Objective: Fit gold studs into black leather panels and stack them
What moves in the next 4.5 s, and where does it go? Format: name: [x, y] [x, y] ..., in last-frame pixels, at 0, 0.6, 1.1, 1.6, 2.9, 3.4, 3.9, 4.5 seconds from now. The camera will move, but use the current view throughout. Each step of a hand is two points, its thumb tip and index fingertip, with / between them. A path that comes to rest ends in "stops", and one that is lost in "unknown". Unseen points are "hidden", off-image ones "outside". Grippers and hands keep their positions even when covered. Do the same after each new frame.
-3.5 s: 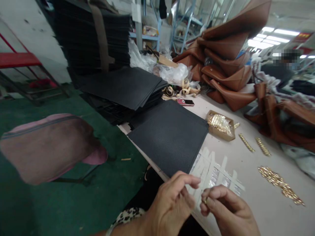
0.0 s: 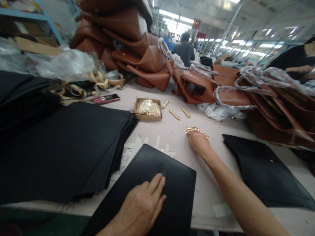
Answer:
black leather panel: [150, 193] [130, 211] [129, 214] [131, 205] [195, 190] [262, 169] [274, 173] [223, 206]
small gold stud: hidden [154, 181] [151, 183] [153, 181] [217, 181] [272, 160] [274, 161] hidden
left hand: [161, 196]/[165, 180] [160, 200]/[163, 185] stops
right hand: [189, 135]/[188, 136] [172, 157]/[173, 160] [160, 179]/[160, 184] [162, 178]/[165, 181] [220, 172]/[213, 165] [290, 162]/[294, 157] [237, 164]/[239, 155] [121, 235]/[121, 225]

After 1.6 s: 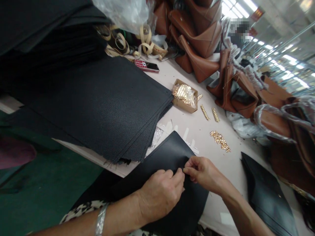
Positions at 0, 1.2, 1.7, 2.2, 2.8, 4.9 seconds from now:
black leather panel: [165, 184] [245, 203] [271, 199] [293, 211] outside hidden
small gold stud: [183, 170] [265, 204] [289, 197] [296, 201] hidden hidden
right hand: [185, 169]/[186, 172] [263, 194]/[246, 182] [306, 207]/[311, 204] [253, 185]/[257, 178] [168, 212]/[175, 205] unknown

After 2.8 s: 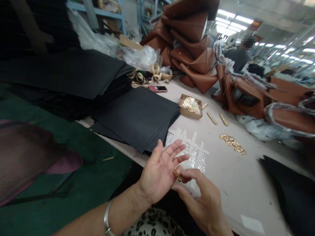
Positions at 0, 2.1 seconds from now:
left hand: [160, 139]/[182, 141] [127, 159]/[134, 163]

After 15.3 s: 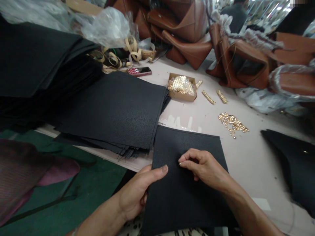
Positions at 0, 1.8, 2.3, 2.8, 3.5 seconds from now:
black leather panel: [187, 180] [204, 155] [205, 155] [207, 156] [204, 155]
left hand: [169, 167]/[170, 176] [188, 182]/[208, 162] [191, 188]/[208, 166] [206, 196]/[210, 168] [208, 199]/[209, 169]
right hand: [181, 163]/[180, 165] [233, 152]/[226, 148] [237, 137]/[231, 137] [239, 140]/[239, 144] [218, 160]/[216, 160]

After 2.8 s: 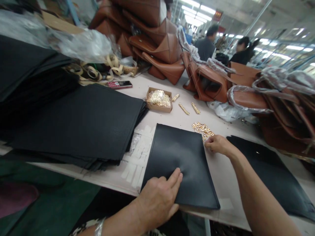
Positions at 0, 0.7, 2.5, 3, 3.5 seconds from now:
black leather panel: [180, 164] [177, 163] [175, 158] [252, 169] [269, 175]
small gold stud: hidden hidden [179, 167] [251, 171] [287, 185]
right hand: [209, 147]/[209, 150] [188, 167]/[188, 167] [202, 162]/[201, 150] [295, 170]/[283, 152] [285, 171]/[284, 166]

